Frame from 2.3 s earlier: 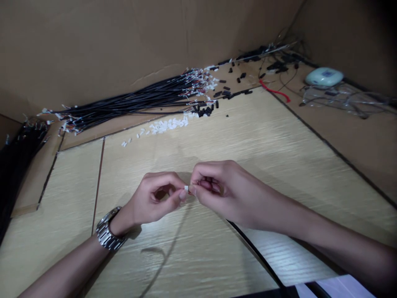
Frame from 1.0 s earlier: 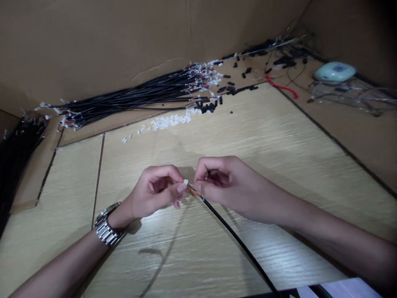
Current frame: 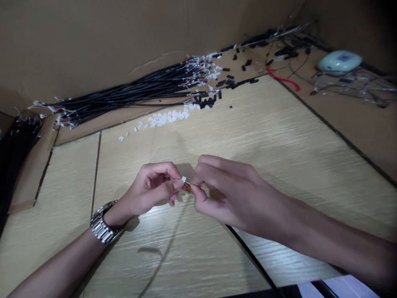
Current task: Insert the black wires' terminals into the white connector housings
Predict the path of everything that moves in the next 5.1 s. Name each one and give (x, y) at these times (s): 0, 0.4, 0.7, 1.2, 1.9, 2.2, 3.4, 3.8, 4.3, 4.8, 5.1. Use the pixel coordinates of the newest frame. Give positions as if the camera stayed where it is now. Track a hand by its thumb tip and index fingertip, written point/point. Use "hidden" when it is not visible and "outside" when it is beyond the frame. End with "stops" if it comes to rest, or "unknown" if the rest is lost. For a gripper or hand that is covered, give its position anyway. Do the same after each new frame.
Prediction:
black cable with wire terminals: (238, 239) (238, 239) (240, 239) (242, 237) (238, 234) (239, 233) (239, 234) (237, 232) (242, 233) (249, 231) (249, 231)
small white connector housing: (184, 179) (184, 180) (184, 179) (184, 177) (179, 169) (181, 168) (181, 170) (179, 168) (181, 172) (179, 169) (182, 167)
left hand: (185, 182)/(181, 191) (186, 183)/(181, 192) (186, 185)/(181, 192) (186, 182)/(181, 189) (179, 165)/(177, 174) (180, 168)/(179, 177) (180, 169)/(181, 177) (180, 167)/(179, 175) (173, 175)/(182, 171) (175, 174)/(179, 171) (173, 177)/(183, 175)
right hand: (199, 187)/(205, 197) (198, 188)/(200, 197) (196, 188)/(198, 197) (193, 181)/(192, 190) (182, 174)/(183, 174) (183, 179)/(186, 177) (181, 174)/(186, 180) (179, 178)/(185, 174) (183, 174)/(184, 178) (184, 172)/(189, 173) (187, 172)/(190, 175)

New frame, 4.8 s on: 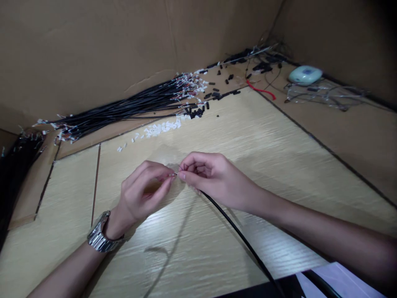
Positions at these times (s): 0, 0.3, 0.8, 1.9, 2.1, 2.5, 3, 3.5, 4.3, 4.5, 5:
black cable with wire terminals: (234, 226) (235, 227) (239, 236) (236, 230) (235, 229) (236, 229) (238, 231) (236, 229) (233, 226) (232, 223) (231, 223)
small white connector housing: (173, 175) (175, 173) (168, 166) hidden hidden hidden (171, 168) (173, 171) (176, 173) stops
left hand: (170, 180)/(172, 176) (168, 182)/(176, 180) (171, 174)/(171, 177) (174, 176)/(176, 176) (174, 177)/(177, 174) (173, 177)/(176, 175) (174, 175)/(174, 179) (174, 173)/(175, 171) (177, 174)/(179, 176) (177, 175)/(180, 178) (177, 176)/(180, 180)
right hand: (176, 177)/(180, 178) (179, 176)/(182, 180) (181, 175)/(171, 176) (179, 173)/(176, 174) (179, 170)/(177, 171) (180, 170)/(176, 172) (178, 171)/(176, 173) (179, 171)/(178, 172) (180, 173)/(181, 178) (181, 175)/(183, 180) (181, 176)/(183, 183)

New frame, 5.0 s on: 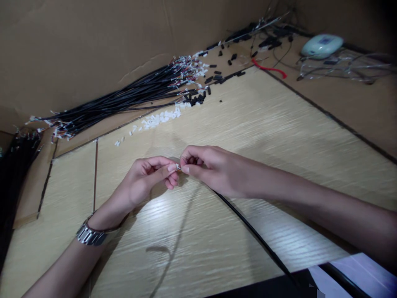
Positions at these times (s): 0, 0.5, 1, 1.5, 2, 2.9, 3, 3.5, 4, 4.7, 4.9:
black cable with wire terminals: (239, 215) (240, 215) (241, 217) (246, 220) (242, 219) (243, 222) (243, 223) (237, 218) (237, 219) (237, 217) (235, 214)
small white connector housing: (177, 166) (177, 166) (178, 167) (180, 169) (176, 163) (179, 171) (180, 172) (177, 173) (178, 176) (177, 171) (177, 171)
left hand: (178, 167)/(181, 172) (179, 168)/(182, 173) (179, 168)/(181, 173) (182, 171)/(182, 177) (180, 164)/(179, 169) (182, 172)/(182, 180) (182, 173)/(183, 180) (180, 175)/(182, 185) (179, 178)/(183, 188) (179, 173)/(180, 183) (178, 175)/(179, 183)
right hand: (183, 167)/(184, 174) (182, 167)/(183, 173) (182, 168)/(184, 174) (183, 168)/(184, 175) (183, 166)/(182, 168) (181, 174)/(184, 181) (182, 175)/(184, 181) (182, 172)/(182, 177) (183, 174)/(184, 180) (181, 171)/(183, 176) (180, 171)/(182, 177)

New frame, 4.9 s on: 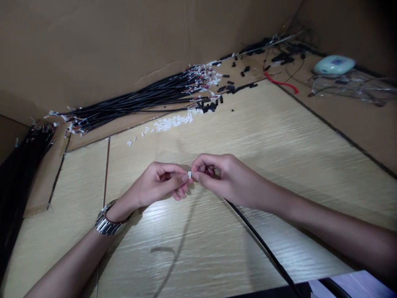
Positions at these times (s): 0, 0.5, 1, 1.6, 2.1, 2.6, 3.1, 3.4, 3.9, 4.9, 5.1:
black cable with wire terminals: (247, 221) (244, 218) (244, 220) (245, 221) (243, 220) (245, 221) (252, 230) (251, 229) (244, 224) (247, 224) (247, 223)
left hand: (191, 178)/(191, 186) (191, 181)/(191, 186) (192, 181)/(191, 189) (194, 178)/(193, 186) (193, 178)/(191, 185) (192, 182)/(192, 184) (192, 183)/(194, 185) (192, 181)/(192, 182) (190, 178)/(191, 181) (189, 168)/(186, 174) (188, 169)/(186, 176)
right hand: (193, 175)/(195, 181) (192, 175)/(193, 181) (195, 177)/(194, 182) (195, 181)/(196, 184) (195, 177)/(195, 179) (198, 175)/(197, 180) (198, 176)/(195, 183) (198, 177)/(195, 182) (192, 179)/(195, 181) (191, 174)/(190, 172) (190, 177)/(189, 176)

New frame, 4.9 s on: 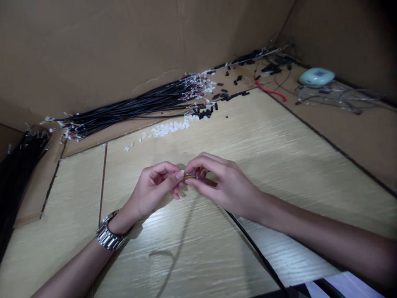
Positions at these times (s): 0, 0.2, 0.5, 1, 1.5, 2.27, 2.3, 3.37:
small white connector housing: (184, 173) (183, 176) (183, 175) hidden hidden hidden hidden (181, 162)
left hand: (185, 174)/(183, 180) (185, 175)/(183, 182) (186, 175)/(185, 181) (178, 180)/(185, 178) (179, 179)/(182, 179) (181, 174)/(179, 173) (181, 174)/(179, 173) (182, 167)/(181, 167)
right hand: (188, 180)/(187, 178) (187, 183)/(186, 182) (188, 182)/(186, 181) (185, 182)/(187, 175) (189, 180)/(183, 181) (186, 171)/(184, 176) (186, 170)/(184, 175) (186, 166)/(179, 165)

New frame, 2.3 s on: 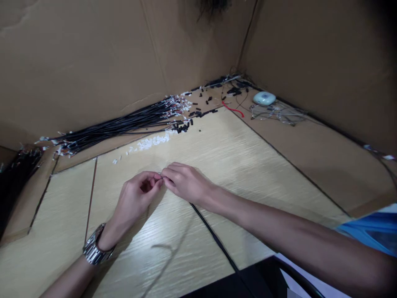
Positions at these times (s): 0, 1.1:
black cable with wire terminals: (209, 228) (202, 219)
right hand: (165, 178)/(164, 182) (164, 174)/(158, 173)

